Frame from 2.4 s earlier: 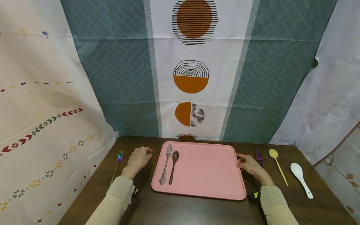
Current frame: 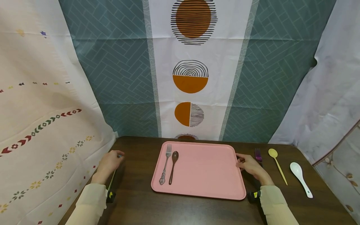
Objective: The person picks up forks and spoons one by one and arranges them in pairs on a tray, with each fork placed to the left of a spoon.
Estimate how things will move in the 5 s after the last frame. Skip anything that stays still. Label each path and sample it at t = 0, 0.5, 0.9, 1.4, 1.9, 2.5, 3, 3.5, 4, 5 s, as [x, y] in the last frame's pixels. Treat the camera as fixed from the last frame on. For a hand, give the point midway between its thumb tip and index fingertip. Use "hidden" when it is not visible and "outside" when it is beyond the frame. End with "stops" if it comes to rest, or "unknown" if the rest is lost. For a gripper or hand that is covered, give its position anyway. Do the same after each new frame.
iridescent rainbow fork: [115, 172] [115, 172] [115, 172] [115, 172] [115, 171] [115, 171] [115, 171] [116, 171] [115, 171] [125, 169]
left hand: [120, 156] [117, 158] [116, 162] [116, 165] [115, 166] [114, 166] [115, 167] [116, 167] [116, 166] [125, 163]

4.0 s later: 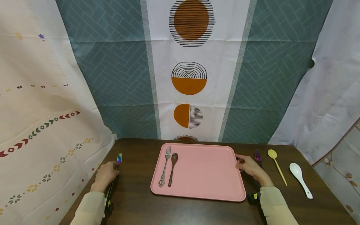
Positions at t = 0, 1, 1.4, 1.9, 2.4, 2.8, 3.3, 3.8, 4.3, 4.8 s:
iridescent rainbow fork: [114, 174] [124, 172] [124, 171] [130, 170] [134, 170] [136, 169] [139, 165] [141, 163] [147, 162] [154, 163]
left hand: [115, 168] [124, 165] [125, 165] [130, 164] [133, 164] [137, 164] [140, 159] [143, 156] [148, 155] [156, 156]

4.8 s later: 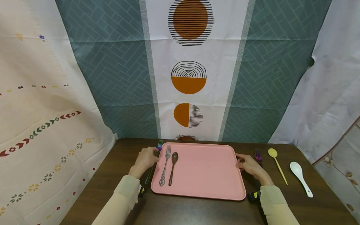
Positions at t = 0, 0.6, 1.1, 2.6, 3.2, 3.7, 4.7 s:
iridescent rainbow fork: [154, 162] [161, 161] [169, 161] [185, 167] stops
left hand: [156, 155] [163, 155] [171, 156] [186, 162] stops

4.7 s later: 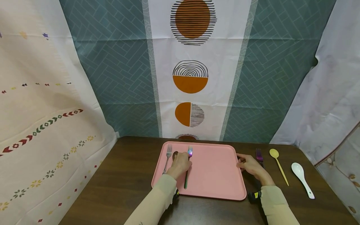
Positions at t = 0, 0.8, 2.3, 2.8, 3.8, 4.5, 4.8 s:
left hand: [188, 160] [185, 154] [158, 151] [158, 153] [158, 156] stops
right hand: [235, 160] [235, 160] [235, 160] [235, 160] [235, 160] [267, 154] [290, 159]

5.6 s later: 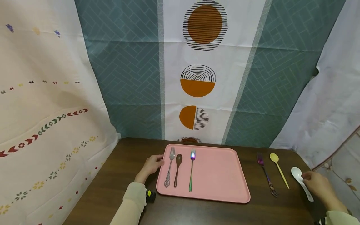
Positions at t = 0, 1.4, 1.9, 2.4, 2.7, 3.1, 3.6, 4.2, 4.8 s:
white ceramic soup spoon: [301, 182] hidden hidden hidden [293, 174] [287, 171] [280, 169] [271, 167] [262, 168]

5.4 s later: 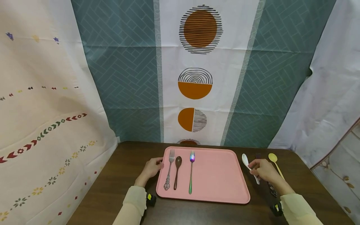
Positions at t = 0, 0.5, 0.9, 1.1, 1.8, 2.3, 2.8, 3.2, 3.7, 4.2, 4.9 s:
white ceramic soup spoon: [250, 169] [242, 168] [237, 168] [232, 168] [222, 170] [211, 170] [204, 172] [201, 174] [199, 175] stops
right hand: [249, 170] [241, 170] [236, 171] [230, 171] [220, 172] [210, 173] [202, 175] [199, 177] [196, 178] stops

